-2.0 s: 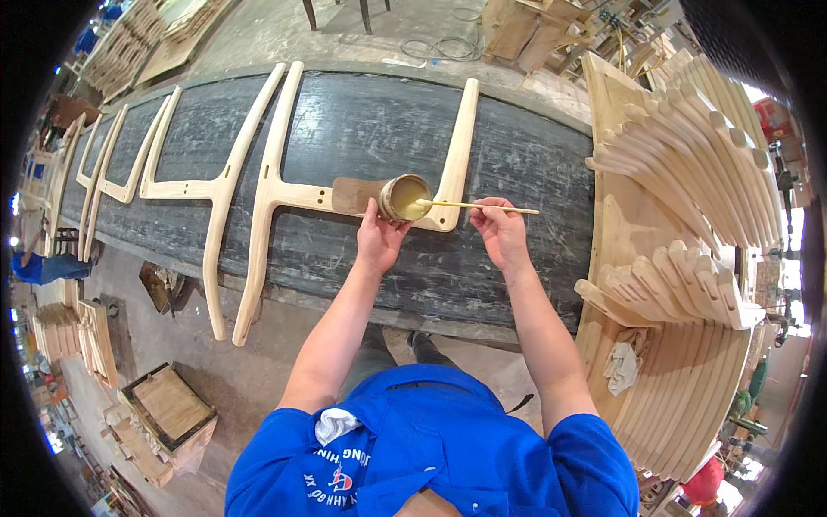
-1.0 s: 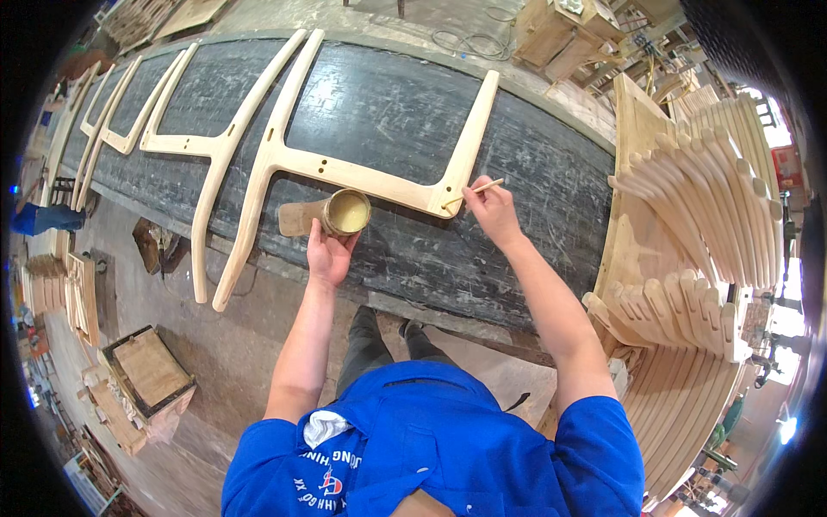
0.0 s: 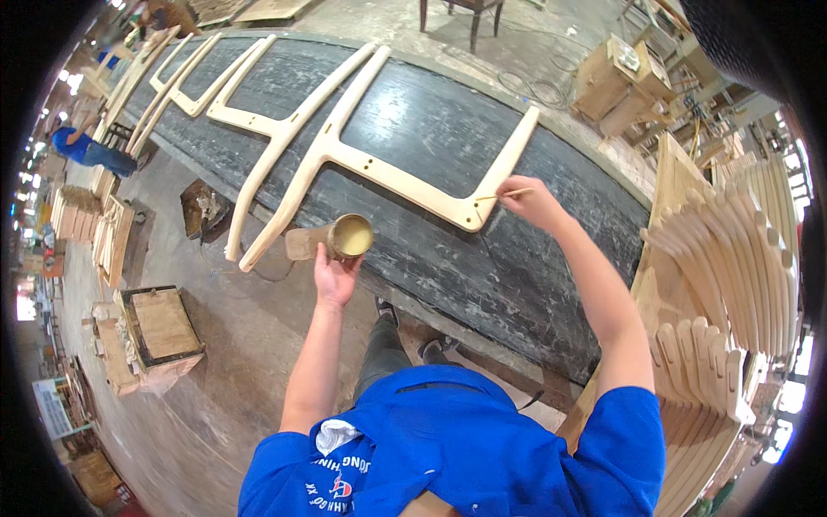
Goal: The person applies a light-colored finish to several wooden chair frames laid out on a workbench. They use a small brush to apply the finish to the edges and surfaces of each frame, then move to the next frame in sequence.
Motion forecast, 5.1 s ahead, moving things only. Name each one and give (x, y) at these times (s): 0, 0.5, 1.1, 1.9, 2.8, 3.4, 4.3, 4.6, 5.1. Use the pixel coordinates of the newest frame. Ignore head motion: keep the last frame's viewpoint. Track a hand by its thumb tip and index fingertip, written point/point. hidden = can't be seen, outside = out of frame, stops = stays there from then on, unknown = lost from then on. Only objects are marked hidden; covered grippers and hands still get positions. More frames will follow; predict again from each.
glue cup with flat handle: (349, 237) (344, 195) (310, 139) (270, 178) (299, 167) (479, 263) (417, 326) (426, 331) (469, 318)
thin wooden brush stick: (504, 194) (395, 158) (357, 139) (317, 113) (383, 65) (569, 239) (683, 489) (619, 489) (668, 399)
wooden chair side frame: hidden hidden hidden hidden hidden (781, 276) (782, 303) (631, 276) (578, 282)
left hand: (319, 242)/(340, 231) (316, 192)/(334, 187) (284, 144)/(303, 136) (246, 190)/(261, 179) (273, 171)/(294, 162) (469, 247)/(487, 241) (399, 321)/(419, 309) (409, 328)/(427, 314) (446, 313)/(466, 303)
right hand: (503, 195)/(501, 196) (388, 153)/(393, 157) (364, 132)/(366, 136) (311, 113)/(319, 114) (379, 67)/(391, 66) unknown

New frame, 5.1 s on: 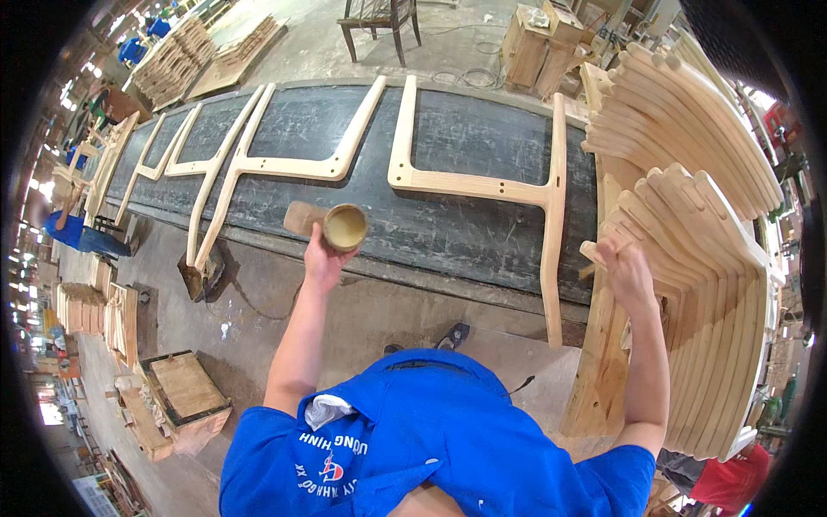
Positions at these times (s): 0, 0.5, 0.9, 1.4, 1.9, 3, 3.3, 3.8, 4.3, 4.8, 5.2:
glue cup with flat handle: (344, 227) (391, 205) (382, 180) (395, 174) (352, 206) (355, 199) (400, 179) (463, 181) (500, 184) (491, 185) (478, 191)
thin wooden brush stick: (612, 255) (438, 175) (439, 167) (451, 154) (424, 154) (428, 148) (451, 148) (526, 171) (549, 186) (548, 187) (548, 177)
left hand: (316, 222)/(340, 217) (358, 195)/(372, 197) (352, 172)/(372, 172) (366, 171)/(387, 167) (325, 206)/(345, 199) (329, 197)/(347, 192) (372, 173)/(388, 174) (435, 173)/(455, 173) (474, 173)/(491, 175) (465, 175)/(484, 175) (452, 185)/(470, 183)
right hand: (602, 241)/(605, 249) (428, 176)/(430, 178) (442, 161)/(439, 162) (456, 146)/(457, 152) (416, 154)/(422, 156) (426, 151)/(425, 150) (447, 144)/(446, 149) (528, 165)/(526, 169) (547, 178)/(544, 187) (552, 182)/(549, 182) (550, 168)/(549, 176)

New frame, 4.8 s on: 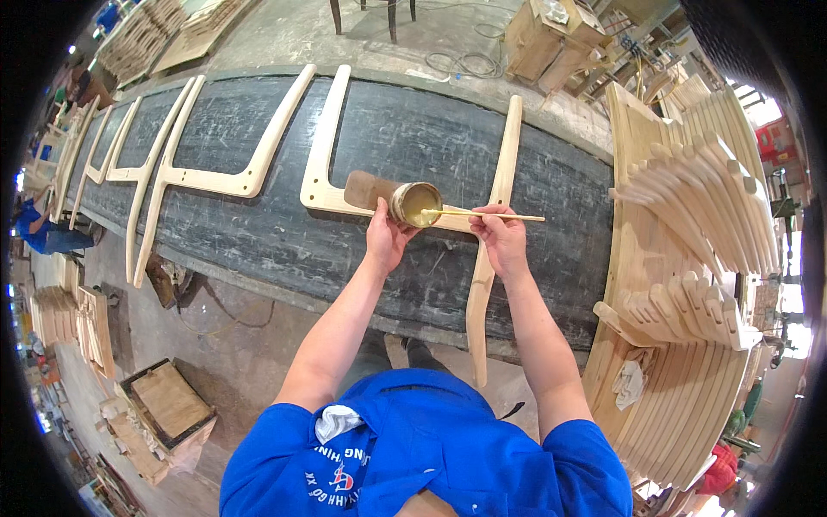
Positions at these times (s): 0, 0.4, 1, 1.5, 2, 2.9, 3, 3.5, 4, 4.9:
glue cup with flat handle: (415, 206) (401, 208) (355, 232) (358, 233) (378, 232) (475, 228) (479, 227) (491, 208) (438, 219) hidden
thin wooden brush stick: (485, 215) (486, 200) (451, 200) (448, 196) (467, 191) (537, 224) (537, 228) (536, 223) (541, 201) (509, 193)
left hand: (380, 197)/(407, 192) (368, 205)/(393, 198) (323, 236)/(345, 224) (326, 237)/(348, 224) (346, 233)/(366, 221) (443, 221)/(458, 214) (447, 221)/(463, 213) (461, 201)/(482, 196) (409, 216)/(429, 208) unknown
right hand: (490, 209)/(487, 208) (489, 190)/(487, 197) (440, 201)/(451, 204) (439, 201)/(444, 199) (462, 195)/(462, 193) (531, 218)/(529, 226) (540, 218)/(537, 226) (542, 214)/(539, 222) (534, 196)/(536, 202) (501, 194)/(511, 197)

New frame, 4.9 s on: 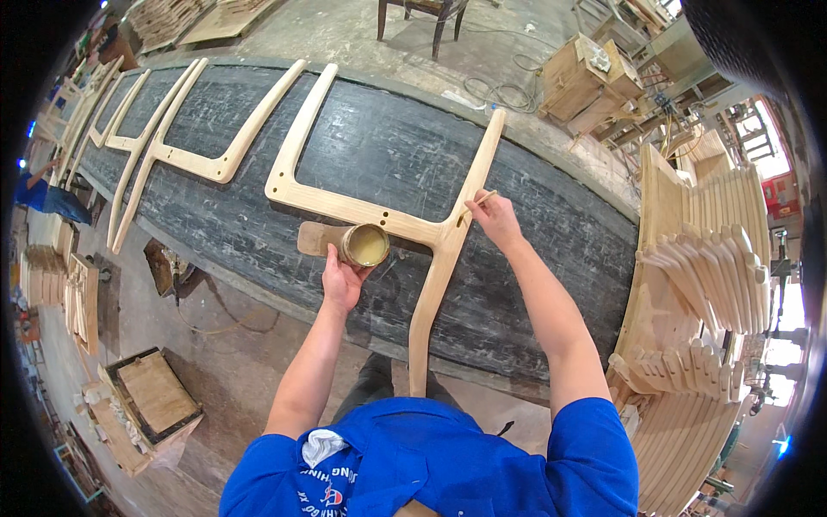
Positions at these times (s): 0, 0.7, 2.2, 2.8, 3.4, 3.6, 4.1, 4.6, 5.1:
glue cup with flat handle: hidden (401, 255) (379, 297) (373, 331) (525, 323) (530, 316) (505, 276) (470, 264) (439, 285)
thin wooden brush stick: (477, 204) (558, 242) hidden (631, 306) (615, 335) (594, 311) (564, 284) (557, 250) (520, 253)
wooden chair side frame: hidden hidden (728, 317) (591, 284) (556, 307) stops
right hand: (467, 204)/(478, 209) (557, 234)/(556, 241) (737, 414)/(752, 413) (597, 320)/(620, 301) (619, 331)/(614, 330) (594, 305)/(588, 310) (572, 279)/(570, 283) (558, 242)/(556, 250) (514, 251)/(521, 252)

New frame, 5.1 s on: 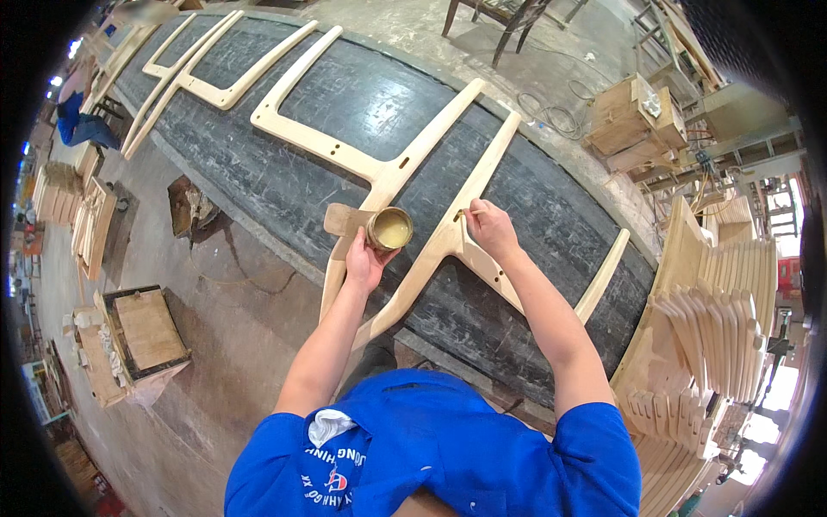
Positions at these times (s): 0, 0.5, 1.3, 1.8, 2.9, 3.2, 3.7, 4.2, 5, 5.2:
glue cup with flat handle: (389, 230) (392, 232) (458, 254) (445, 262) (427, 276) (420, 280) (428, 288) (452, 284) (554, 319) (558, 321)
thin wooden brush stick: (473, 213) (478, 205) (531, 271) (550, 274) (526, 261) (524, 277) (513, 277) (533, 298) (602, 343) (598, 341)
left hand: (362, 226)/(383, 220) (363, 228)/(386, 222) (431, 246)/(453, 241) (420, 255)/(439, 250) (398, 276)/(417, 267) (393, 280)/(412, 270) (402, 287)/(420, 277) (432, 281)/(443, 272) (535, 313)/(548, 305) (540, 314)/(552, 308)
right hand: (466, 209)/(475, 213) (476, 207)/(477, 205) (544, 269)/(540, 270) (551, 266)/(547, 273) (518, 261)/(523, 262) (523, 278)/(523, 274) (509, 277)/(512, 276) (531, 298)/(534, 293) (609, 339)/(606, 339) (610, 337)/(604, 342)

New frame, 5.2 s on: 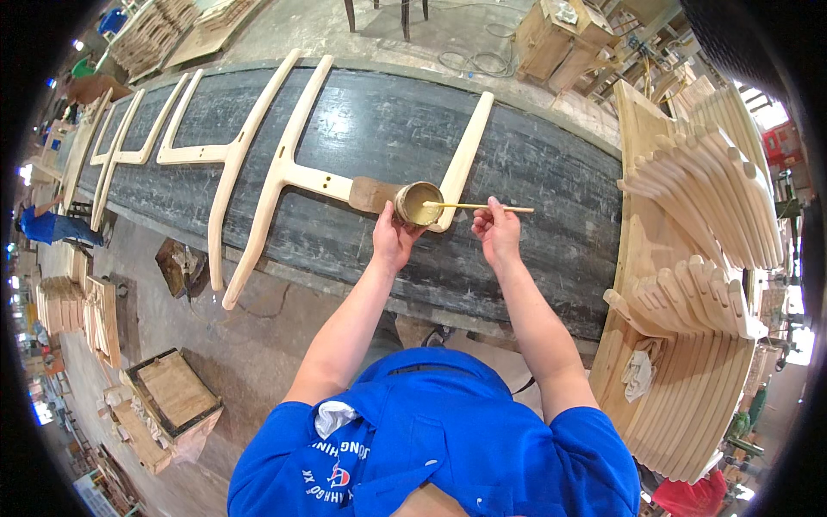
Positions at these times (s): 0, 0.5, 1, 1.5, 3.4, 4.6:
glue cup with flat handle: (419, 204) (365, 224) (360, 227) (359, 225) (351, 312) (483, 282)
thin wooden brush stick: (478, 207) (463, 207) (465, 191) (467, 208) (736, 332) (665, 295)
wooden chair side frame: hidden hidden hidden hidden (794, 241) (605, 290)
left hand: (386, 201)/(407, 193) (337, 229)/(355, 218) (334, 231)/(352, 220) (332, 229)/(349, 218) (317, 319)/(335, 301) (454, 279)/(463, 267)
right hand: (492, 197)/(489, 205) (454, 204)/(463, 208) (457, 190)/(464, 193) (468, 209)/(465, 210) (777, 324)/(773, 318) (665, 299)/(663, 290)

